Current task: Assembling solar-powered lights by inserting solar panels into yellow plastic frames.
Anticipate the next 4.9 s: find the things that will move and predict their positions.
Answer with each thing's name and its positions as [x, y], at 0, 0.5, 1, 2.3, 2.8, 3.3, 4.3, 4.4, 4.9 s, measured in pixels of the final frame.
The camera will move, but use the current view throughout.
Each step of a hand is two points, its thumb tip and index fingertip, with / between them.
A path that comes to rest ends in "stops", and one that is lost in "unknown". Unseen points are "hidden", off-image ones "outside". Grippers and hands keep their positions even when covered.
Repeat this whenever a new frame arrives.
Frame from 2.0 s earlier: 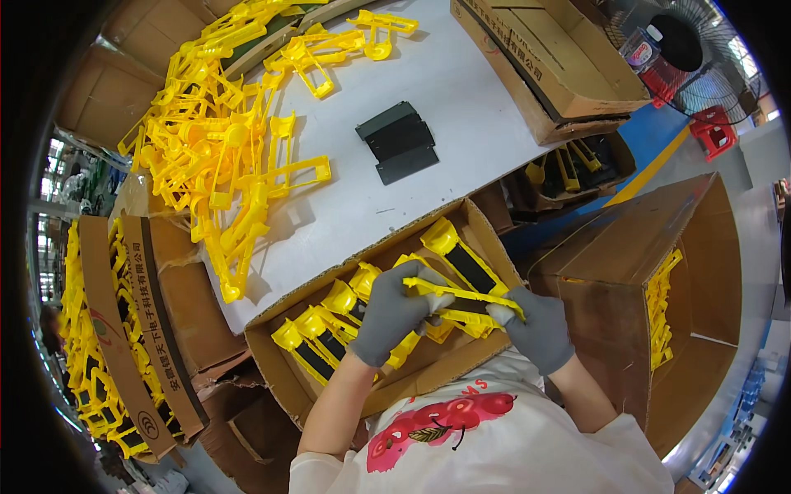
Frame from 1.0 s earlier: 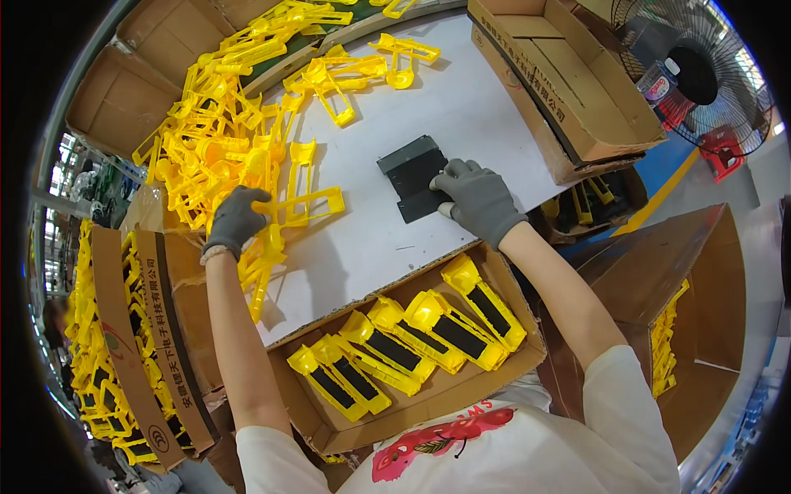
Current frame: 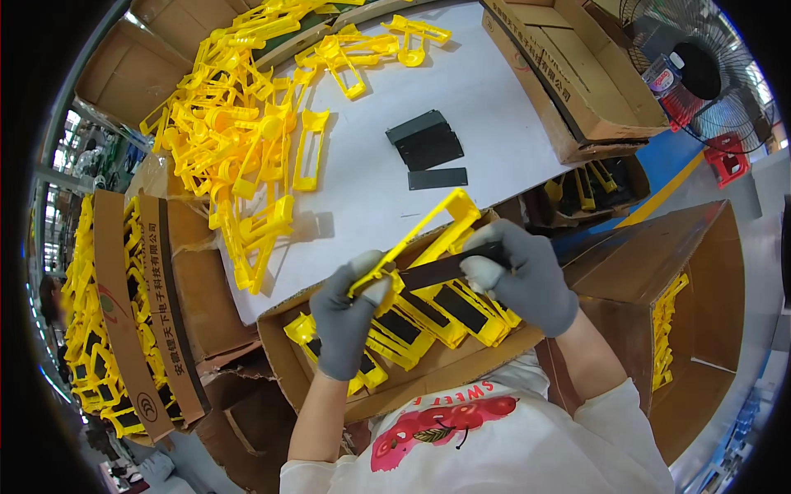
yellow plastic frame: [415, 247] [421, 268] [421, 285] [424, 297] [428, 302] [448, 334] [496, 284] stops
black solar panel: [447, 268] [437, 280] [432, 294] [439, 299] [437, 302] [449, 335] [501, 288] stops
yellow plastic frame: hidden hidden hidden hidden hidden [273, 227] [264, 226] [277, 219] [334, 213]
black solar panel: [438, 178] [438, 178] [438, 178] [438, 178] [438, 178] [438, 178] [433, 180] [431, 182] [457, 185]
left hand: [380, 283]/[373, 254] [395, 309]/[392, 276] [394, 319]/[388, 291] [398, 320]/[397, 302] [409, 315]/[407, 299] [431, 335]/[432, 321] [249, 240]/[251, 209] [274, 241]/[270, 211] [293, 232]/[303, 192]
right hand: [469, 260]/[472, 250] [450, 282]/[455, 269] [449, 284]/[455, 270] [457, 293]/[460, 284] [451, 297]/[465, 284] [483, 332]/[495, 321] [441, 191]/[442, 171] [439, 192]/[442, 173] [454, 190]/[458, 161]

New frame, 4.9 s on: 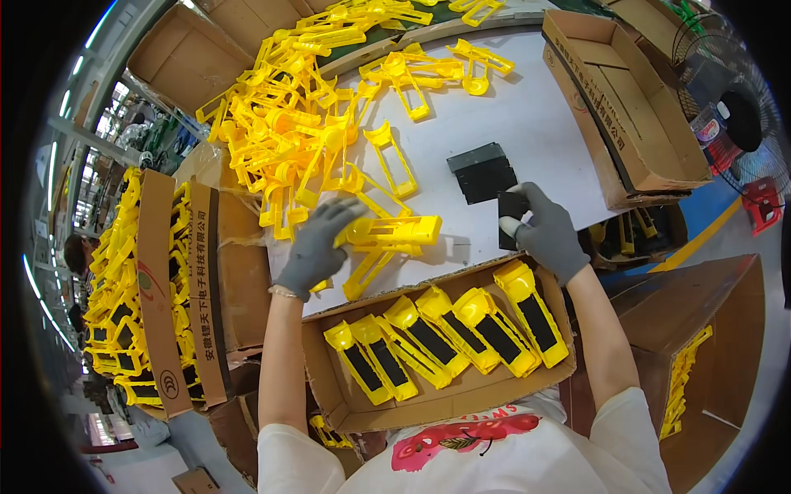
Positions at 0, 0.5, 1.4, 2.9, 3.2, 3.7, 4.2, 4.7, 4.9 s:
yellow plastic frame: [388, 231] [390, 219] [402, 210] [480, 321] [480, 323] [464, 374] [443, 344] [452, 335] [452, 335]
black solar panel: [509, 220] [520, 252] [489, 286] [487, 327] [487, 327] [462, 375] [443, 345] [456, 338] [456, 338]
left hand: [344, 244]/[359, 207] [358, 240]/[359, 222] [347, 225]/[347, 207] [441, 334]/[447, 317] [449, 336]/[455, 319] [448, 376]/[452, 363] [417, 331]/[405, 313] [356, 213]/[327, 217] [375, 207]/[337, 205]
right hand: [505, 224]/[512, 196] [523, 237]/[522, 233] [498, 277]/[494, 270] [513, 327]/[517, 314] [507, 323]/[517, 316] [499, 375]/[504, 361] [488, 350]/[500, 332] [511, 232]/[512, 222] [503, 194]/[499, 178]

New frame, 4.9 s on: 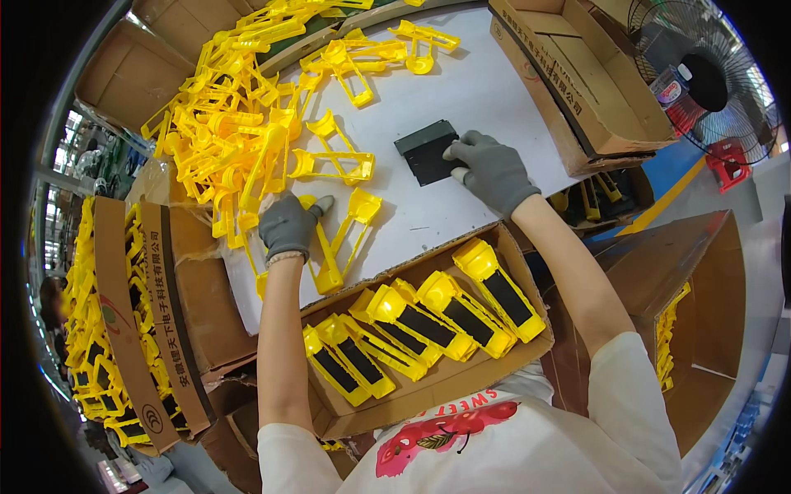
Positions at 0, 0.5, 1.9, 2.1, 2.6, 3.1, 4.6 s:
yellow plastic frame: [319, 245] [303, 297] [421, 364] [416, 375] [423, 323] stops
black solar panel: [436, 169] [453, 173] [420, 365] [417, 377] [427, 326] stops
yellow plastic frame: [350, 237] [350, 237] [350, 237] [350, 237] [350, 237] [359, 238] [418, 315]
black solar panel: hidden hidden hidden hidden [440, 167] [432, 166] [427, 318]
left hand: [328, 201]/[289, 204] [258, 297]/[253, 257] [403, 370]/[407, 356] [400, 380]/[403, 366] [347, 310]/[320, 299] [360, 196]/[352, 183] [401, 333]/[403, 312]
right hand: [458, 172]/[453, 156] [451, 186]/[451, 171] [458, 358]/[464, 342] [450, 374]/[462, 359] [457, 323]/[461, 292] [447, 173]/[445, 154] [447, 318]/[455, 303]

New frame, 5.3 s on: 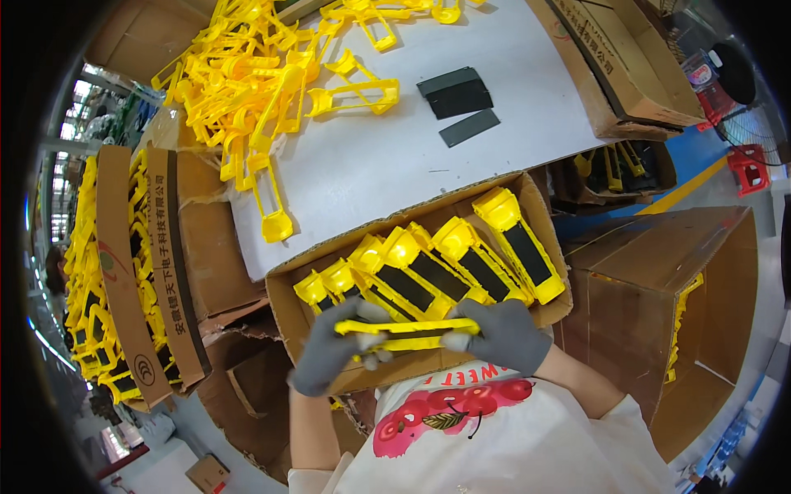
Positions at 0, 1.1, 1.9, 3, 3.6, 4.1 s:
yellow plastic frame: [407, 335] [360, 289] stops
black solar panel: [410, 335] [366, 296] stops
yellow plastic frame: [268, 199] [234, 203] [428, 241] [429, 288] [446, 280] [452, 297]
black solar panel: [470, 127] [454, 139] [439, 243] [433, 289] [457, 284] [462, 300]
left hand: [375, 332]/[376, 318] [229, 235]/[229, 225] [388, 267]/[394, 244] [401, 298]/[404, 279] [415, 301]/[419, 283] [417, 319]/[426, 295]
right hand: [450, 340]/[457, 311] [463, 145]/[453, 131] [461, 234]/[464, 219] [468, 283]/[467, 240] [476, 285]/[498, 263] [494, 295]/[492, 285]

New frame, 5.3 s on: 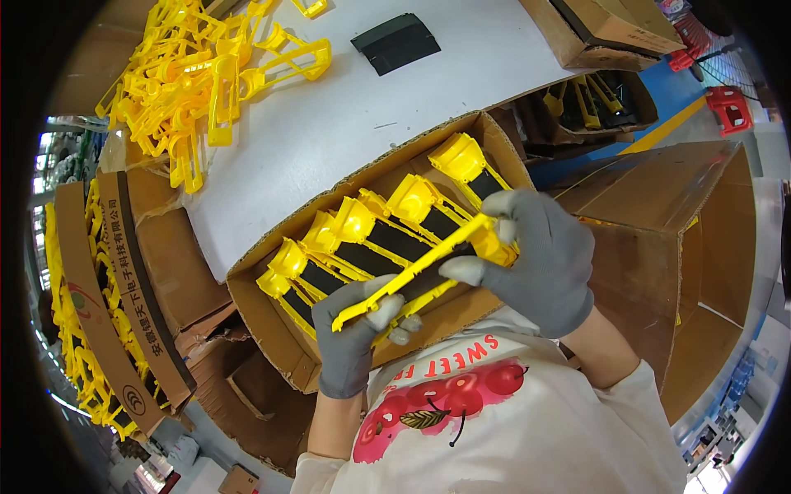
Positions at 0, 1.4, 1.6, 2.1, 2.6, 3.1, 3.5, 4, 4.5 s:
yellow plastic frame: [420, 274] [314, 296] stops
black solar panel: [426, 279] [308, 288] stops
yellow plastic frame: hidden hidden [258, 29] [275, 75] [261, 68] [267, 171] [376, 197] [393, 211] [415, 272]
black solar panel: hidden hidden hidden [407, 50] [406, 62] [437, 44] [390, 204] [401, 212] [414, 274]
yellow plastic frame: [287, 69] [287, 69] [285, 81] [302, 173] stops
yellow plastic frame: [289, 51] [289, 51] [285, 62] [315, 138] stops
yellow plastic frame: [222, 101] [232, 104] [244, 122] [243, 172] stops
yellow plastic frame: hidden hidden [233, 39] [250, 80] stops
left hand: [395, 304]/[399, 282] [275, 53]/[252, 30] [278, 76]/[257, 47] [250, 90]/[248, 68] [269, 48]/[274, 26] [215, 198]/[216, 188] [332, 240]/[336, 219] [365, 248]/[364, 225] [391, 287]/[392, 268]
right hand: [455, 258]/[482, 211] [424, 224]/[431, 201] [439, 200]/[445, 181] [443, 88]/[450, 80] [430, 59]/[424, 47] [437, 59]/[447, 56] [427, 192]/[426, 176] [419, 203]/[429, 176] [456, 259]/[458, 240]

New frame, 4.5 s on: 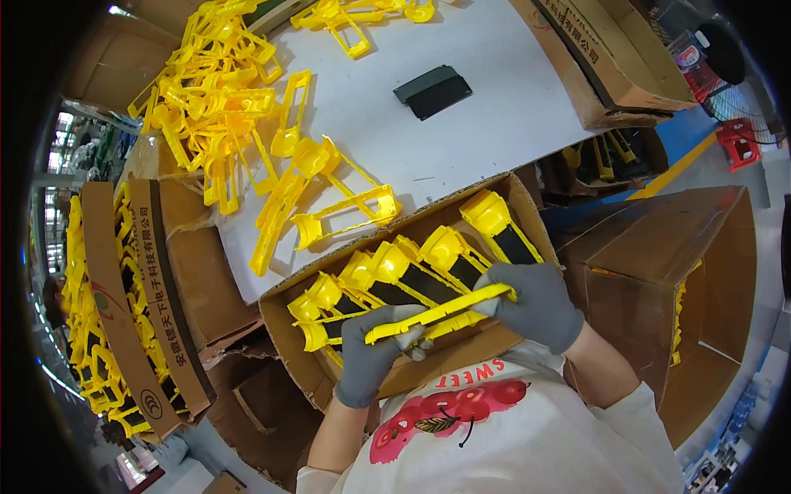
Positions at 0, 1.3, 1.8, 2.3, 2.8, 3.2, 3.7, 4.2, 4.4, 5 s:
yellow plastic frame: [440, 315] [430, 283] stops
black solar panel: [440, 317] [434, 288] stops
yellow plastic frame: [346, 217] [337, 218] [336, 216] [396, 254] [424, 268] [429, 275] [426, 282] [430, 338] [426, 328] [410, 298]
black solar panel: [441, 101] [427, 108] [433, 121] [463, 250] [445, 275] [443, 282] [443, 282] [430, 341] [436, 328] [416, 303]
black solar panel: hidden hidden [433, 133] [447, 111] stops
left hand: [419, 327]/[420, 310] [293, 231]/[289, 223] [300, 251]/[298, 229] [359, 290]/[362, 262] [393, 300]/[398, 276] [406, 308]/[404, 282] [411, 306]/[410, 285] [414, 345]/[415, 330] [403, 327]/[394, 306] [305, 176]/[300, 128]
right hand: [477, 306]/[479, 290] [441, 115]/[431, 103] [447, 135]/[439, 116] [474, 225]/[471, 220] [460, 269]/[467, 253] [463, 275]/[471, 256] [460, 281]/[468, 260] [472, 340]/[481, 321] [471, 341]/[479, 311] [480, 132]/[482, 118]

